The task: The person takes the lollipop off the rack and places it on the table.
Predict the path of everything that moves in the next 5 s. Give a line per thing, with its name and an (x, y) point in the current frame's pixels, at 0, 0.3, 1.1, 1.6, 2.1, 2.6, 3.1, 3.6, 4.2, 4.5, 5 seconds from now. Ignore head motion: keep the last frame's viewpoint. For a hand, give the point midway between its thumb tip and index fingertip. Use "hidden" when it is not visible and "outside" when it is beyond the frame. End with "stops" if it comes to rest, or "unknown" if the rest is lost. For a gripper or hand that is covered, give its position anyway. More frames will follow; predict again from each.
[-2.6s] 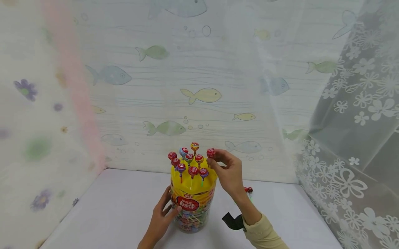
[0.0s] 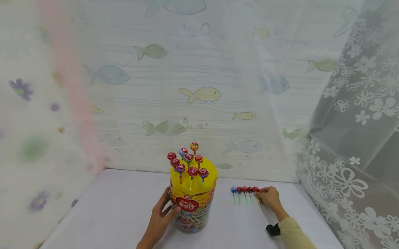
purple lollipop with green stick: (204, 174) (204, 174) (204, 174) (204, 174) (204, 174) (204, 174) (203, 174) (203, 174) (208, 170) (212, 172) (218, 180)
right hand: (256, 193) (256, 193) (242, 192) (225, 171) (212, 155) (204, 160) (199, 173) (199, 176) (203, 171) (207, 173) (213, 181)

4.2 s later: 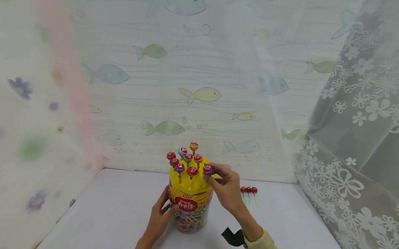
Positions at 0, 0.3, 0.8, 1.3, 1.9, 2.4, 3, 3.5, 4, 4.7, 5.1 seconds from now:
purple lollipop with green stick: (208, 170) (212, 172) (217, 180) (226, 190) (239, 194) (248, 193) (257, 191) (262, 190) stops
right hand: (202, 171) (206, 173) (212, 181) (221, 191) (235, 195) (246, 194) (256, 191) (259, 192) stops

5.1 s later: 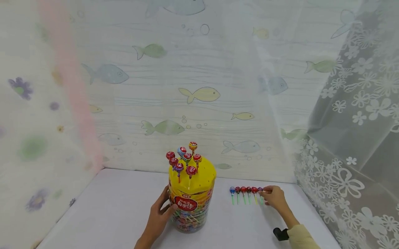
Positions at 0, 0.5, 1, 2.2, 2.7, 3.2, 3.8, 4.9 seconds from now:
orange lollipop with red stick: (197, 158) (197, 158) (197, 158) (198, 159) (199, 156) (203, 153) (215, 165) (259, 188)
right hand: (259, 191) (242, 183) (216, 174) (193, 159) (195, 157) (199, 155) (211, 166) (257, 189)

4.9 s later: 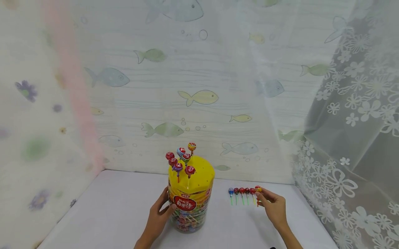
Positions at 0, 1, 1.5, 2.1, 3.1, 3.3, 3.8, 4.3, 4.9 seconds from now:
orange lollipop with red stick: (258, 190) (268, 193) (264, 192) (263, 192) hidden hidden (263, 192) stops
right hand: (256, 190) (267, 195) (264, 194) (263, 194) (250, 186) (239, 182) (212, 170) (186, 170) (184, 170)

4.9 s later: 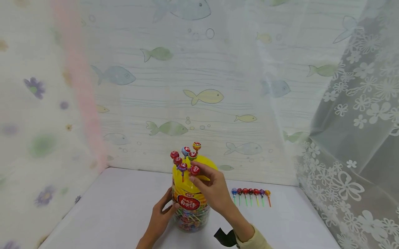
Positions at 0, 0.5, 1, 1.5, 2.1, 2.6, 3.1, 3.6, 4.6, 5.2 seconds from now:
pinkish-red lollipop with yellow stick: (195, 170) (195, 170) (202, 169) (215, 178) (229, 194) (233, 201) (236, 201) stops
right hand: (189, 170) (191, 171) (198, 171) (211, 178) (225, 195) (230, 202) (234, 203) (238, 202) (237, 200) (220, 171)

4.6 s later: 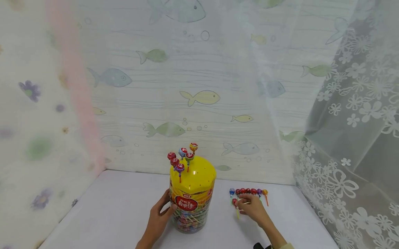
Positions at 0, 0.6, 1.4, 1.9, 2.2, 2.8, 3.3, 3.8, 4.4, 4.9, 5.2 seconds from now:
yellow-orange lollipop: (193, 147) (193, 147) (193, 147) (194, 148) (194, 148) (200, 146) (215, 155) (227, 168) (231, 184) (235, 193) (238, 195)
right hand: (235, 200) (217, 171) (193, 151) (191, 152) (191, 150) (196, 148) (210, 158) (221, 170) (228, 187) (232, 196) (237, 198)

